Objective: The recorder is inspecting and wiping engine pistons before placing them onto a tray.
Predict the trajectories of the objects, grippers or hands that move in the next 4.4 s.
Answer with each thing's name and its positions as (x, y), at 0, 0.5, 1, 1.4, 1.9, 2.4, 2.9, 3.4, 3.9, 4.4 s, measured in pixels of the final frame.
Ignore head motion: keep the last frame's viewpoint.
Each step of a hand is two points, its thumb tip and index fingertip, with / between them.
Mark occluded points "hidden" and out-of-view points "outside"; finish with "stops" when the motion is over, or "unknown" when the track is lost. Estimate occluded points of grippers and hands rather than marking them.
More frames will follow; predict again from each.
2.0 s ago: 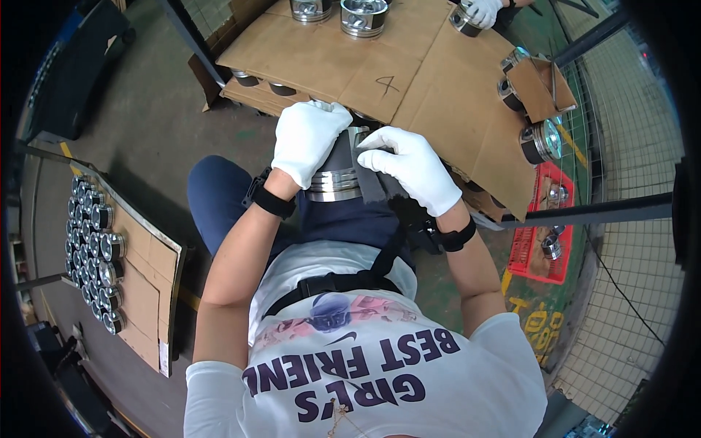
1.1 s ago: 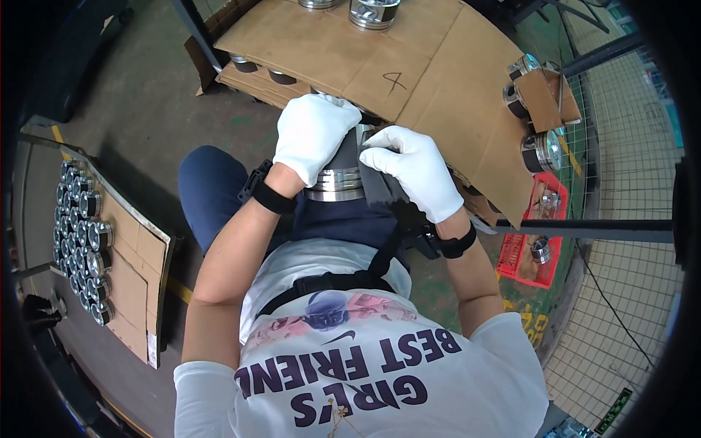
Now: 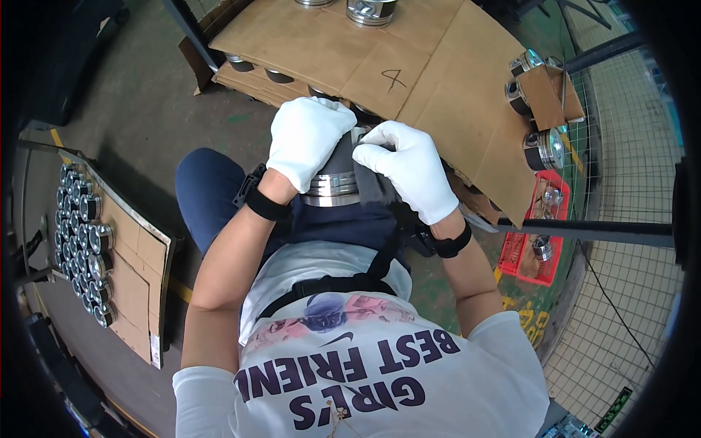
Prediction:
dark gray abrasive pad: (371, 184) (370, 187) (366, 181) (365, 184) (368, 184) (363, 170) (362, 168) (375, 168) (362, 166) (362, 165)
right hand: (360, 154)/(362, 150) (358, 158)/(362, 153) (355, 151)/(359, 147) (356, 154)/(360, 150) (357, 154)/(362, 150) (356, 142)/(360, 139) (356, 138)/(362, 138) (366, 137)/(370, 130) (356, 136)/(363, 133) (356, 135)/(363, 134)

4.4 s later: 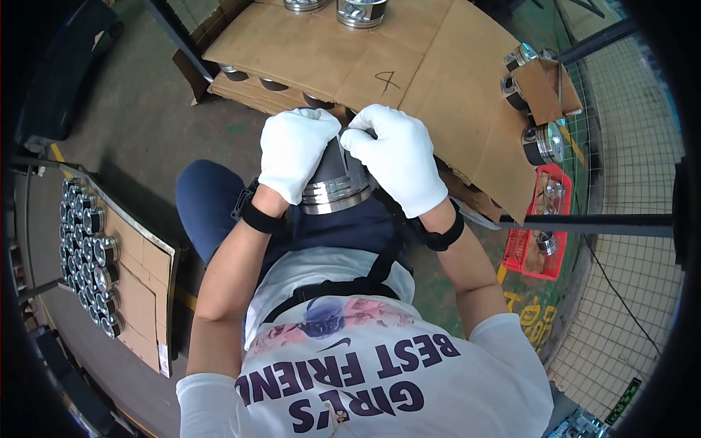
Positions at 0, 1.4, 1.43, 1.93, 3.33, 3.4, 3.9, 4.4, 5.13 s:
dark gray abrasive pad: (357, 171) (368, 181) (372, 184) (368, 200) (364, 199) (363, 196) (362, 198) (360, 196) (357, 192)
right hand: (350, 141)/(357, 140) (356, 156)/(360, 149) (359, 158)/(362, 151) (354, 173)/(357, 163) (353, 167)/(360, 164) (353, 165)/(360, 163) (353, 163)/(358, 161) (351, 166)/(358, 162) (347, 159)/(356, 158)

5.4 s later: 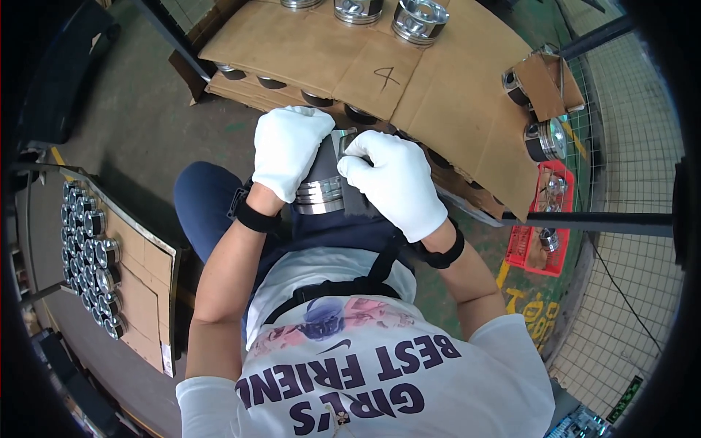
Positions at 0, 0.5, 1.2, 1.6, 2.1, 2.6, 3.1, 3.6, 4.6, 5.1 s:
metal engine piston: (322, 174) (320, 174) (321, 173) (323, 167) (320, 169) (313, 172) (312, 172) (314, 175) (308, 149) (279, 121)
dark gray abrasive pad: (356, 199) (353, 195) (352, 172) (543, 87) hidden hidden hidden hidden hidden hidden
left hand: (323, 117)/(314, 125) (322, 116)/(314, 124) (316, 121)/(311, 129) (302, 130)/(306, 124) (303, 119)/(301, 127) (295, 122)/(291, 141) (295, 118)/(292, 137) (299, 116)/(299, 134) (251, 133)/(271, 129) (220, 132)/(267, 104)
right hand: (347, 164)/(355, 164) (341, 156)/(350, 152) (349, 138)/(352, 137) (559, 88)/(555, 83) (564, 80)/(572, 78) (606, 76)/(606, 72) (606, 67)/(621, 58) (299, 159)/(307, 119) (329, 127)/(325, 121) (301, 98)/(296, 94)

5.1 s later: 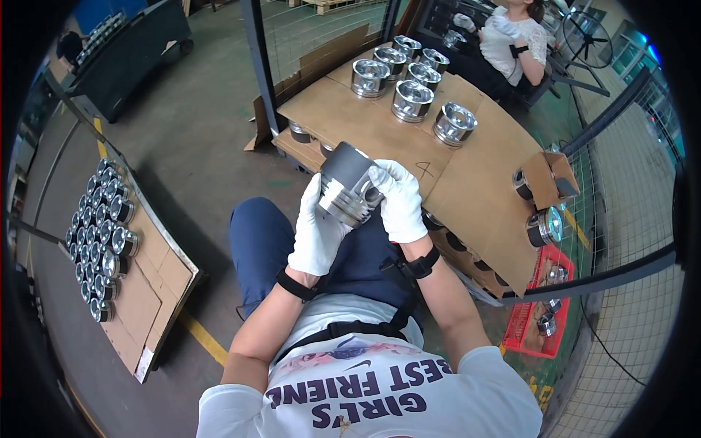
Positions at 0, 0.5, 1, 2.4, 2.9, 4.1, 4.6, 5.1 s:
metal engine piston: (350, 184) (332, 184) (329, 185) (340, 201) (333, 188) (292, 208) (292, 208) (256, 206)
left hand: (307, 177)/(341, 169) (293, 172)/(333, 164) (295, 171)/(333, 165) (302, 181)/(325, 182) (294, 185)/(309, 174) (254, 217)/(282, 198) (253, 219)/(280, 200) (211, 220)/(231, 207)
right hand: (371, 171)/(366, 168) (355, 167)/(347, 168) (350, 173)/(348, 169) (362, 192)/(350, 201) (349, 169)/(336, 172) (308, 196)/(305, 202) (307, 198)/(304, 203) (275, 194)/(276, 200)

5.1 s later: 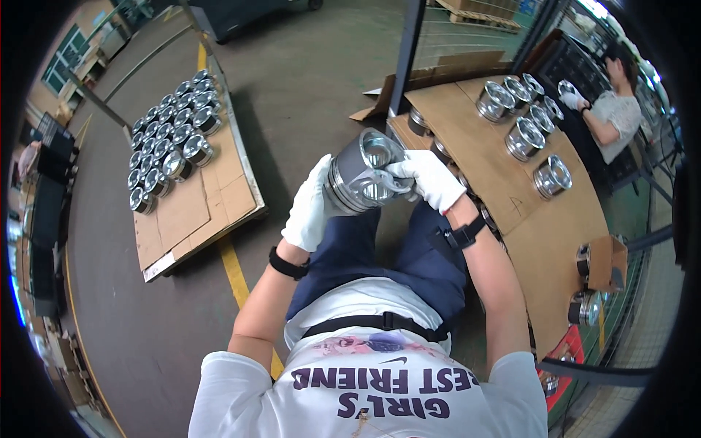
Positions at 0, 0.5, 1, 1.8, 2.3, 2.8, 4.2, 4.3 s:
metal engine piston: (367, 171) (321, 206) (241, 182) (228, 138) (236, 142) (218, 137) stops
left hand: (318, 164)/(339, 162) (327, 216)/(327, 211) (254, 205)/(262, 207) (229, 151)/(229, 148) (236, 149)/(238, 149) (217, 149)/(217, 148) (262, 108)/(284, 107) (238, 93)/(297, 93)
right hand: (390, 168)/(388, 174) (349, 195)/(361, 191) (371, 189)/(366, 185) (524, 258)/(522, 263) (552, 312)/(543, 315) (530, 282)/(523, 287) (561, 238)/(557, 235) (555, 236)/(550, 231)

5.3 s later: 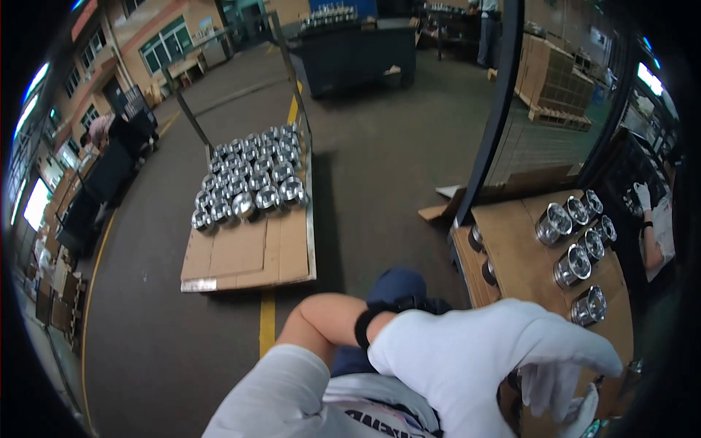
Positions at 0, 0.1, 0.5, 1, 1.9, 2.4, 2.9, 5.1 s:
dark gray abrasive pad: hidden hidden hidden hidden (624, 386) (624, 386) (609, 380) (584, 368)
small cardboard box of tools: hidden hidden hidden hidden hidden (625, 391) (618, 385) (568, 377)
left hand: outside/(607, 372) (548, 433)/(601, 353) (515, 306)/(518, 297) (512, 291)/(514, 290) (499, 382)/(500, 379) (490, 377)/(490, 376) (494, 368)/(494, 372) (490, 359)/(490, 362)
right hand: (594, 395)/(590, 383) (601, 386)/(599, 375) (621, 384)/(617, 375) (622, 364)/(616, 360) unknown

